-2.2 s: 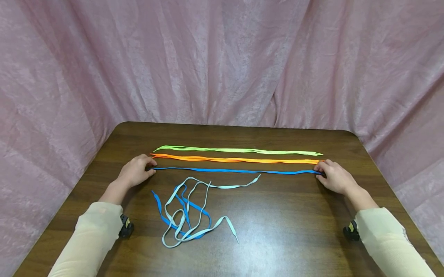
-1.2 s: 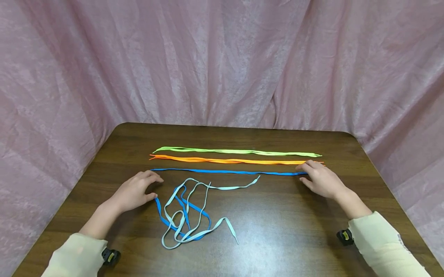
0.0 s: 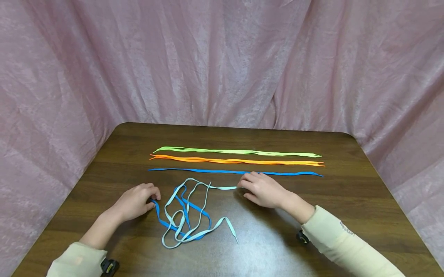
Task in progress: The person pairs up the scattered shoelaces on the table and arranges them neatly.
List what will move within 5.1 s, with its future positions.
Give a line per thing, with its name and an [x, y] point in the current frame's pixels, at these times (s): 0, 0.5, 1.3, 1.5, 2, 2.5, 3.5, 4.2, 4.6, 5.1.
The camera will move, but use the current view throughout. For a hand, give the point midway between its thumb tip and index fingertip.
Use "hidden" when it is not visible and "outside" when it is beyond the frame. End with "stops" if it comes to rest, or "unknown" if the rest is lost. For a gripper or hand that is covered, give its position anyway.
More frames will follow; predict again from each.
blue shoelace: [194, 236] [194, 236] [189, 235] [186, 233] [181, 230] [170, 221] [172, 221] [184, 220] [199, 217] [214, 209]
left hand: [155, 203] [150, 207] [147, 201] [146, 199] [153, 198] [153, 200] [143, 197] [133, 193] [131, 193] [129, 192]
right hand: [240, 191] [223, 199] [205, 212] [199, 215] [179, 220] [167, 217] [173, 223] [190, 225] [206, 222] [225, 212]

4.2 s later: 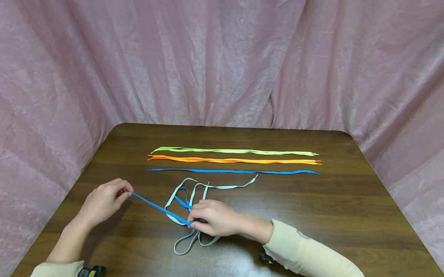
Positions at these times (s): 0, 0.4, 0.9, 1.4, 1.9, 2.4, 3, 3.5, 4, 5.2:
blue shoelace: [182, 220] [197, 216] [212, 209] [220, 197] [225, 193] [226, 194] [226, 193] [226, 192] [228, 191] [233, 177]
left hand: [131, 194] [129, 194] [126, 193] [126, 191] [131, 189] [132, 189] [131, 189] [131, 190] [133, 188] [142, 174]
right hand: [188, 225] [204, 221] [223, 211] [243, 199] [266, 195] [284, 198] [298, 195] [309, 192] [318, 190] [320, 178]

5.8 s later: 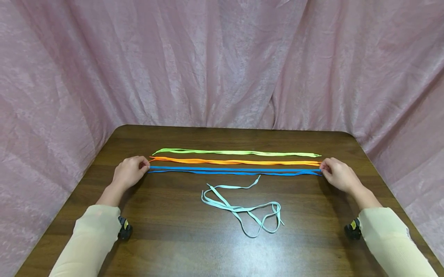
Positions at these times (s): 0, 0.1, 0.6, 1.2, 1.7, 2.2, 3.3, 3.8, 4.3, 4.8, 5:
left hand: [148, 166] [148, 166] [149, 166] [149, 169] [149, 169] [149, 169] [182, 174] [198, 178] [209, 180] [222, 185] [225, 188]
right hand: [319, 170] [319, 169] [315, 170] [316, 172] [314, 172] [313, 172] [263, 181] [250, 186] [251, 185] [247, 177] [246, 175]

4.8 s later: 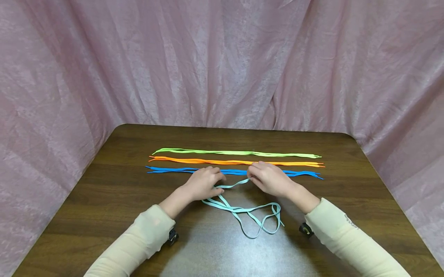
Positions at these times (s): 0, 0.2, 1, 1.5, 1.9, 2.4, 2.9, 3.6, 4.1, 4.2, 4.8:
pale mint shoelace: [219, 206] [218, 206] [218, 206] [216, 193] [212, 193] [218, 190] [229, 187] [238, 185] stops
left hand: [222, 185] [225, 188] [218, 191] [211, 194] [204, 195] [196, 194] [190, 192] [175, 188] [162, 185] [160, 184] [146, 181]
right hand: [248, 178] [246, 176] [263, 175] [277, 176] [287, 177] [302, 177] [314, 179] [324, 182] [327, 183] stops

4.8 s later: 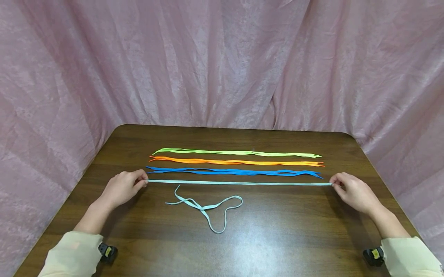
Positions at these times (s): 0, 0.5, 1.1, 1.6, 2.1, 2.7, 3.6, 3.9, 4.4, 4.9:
left hand: [146, 181] [141, 180] [140, 177] [142, 178] [144, 180] [145, 179] [162, 183] [169, 187] [176, 193] [173, 194]
right hand: [329, 185] [328, 186] [323, 183] [323, 185] [322, 185] [320, 185] [290, 182] [275, 185] [254, 193] [240, 200]

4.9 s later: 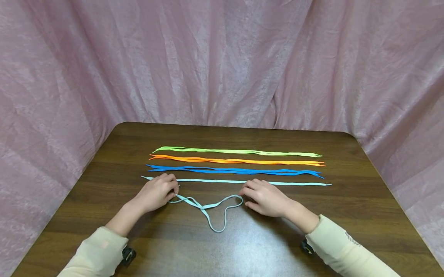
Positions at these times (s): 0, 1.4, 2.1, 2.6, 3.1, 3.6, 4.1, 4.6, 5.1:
pale mint shoelace: [225, 219] [234, 215] [248, 203] [252, 196] [249, 195] [247, 194] [244, 190] [241, 188] [239, 188]
left hand: [173, 193] [169, 189] [166, 193] [167, 193] [164, 194] [164, 194] [159, 192] [154, 189] [148, 187]
right hand: [240, 199] [236, 211] [251, 204] [258, 198] [269, 196] [281, 192] [296, 188] [309, 187] [321, 188]

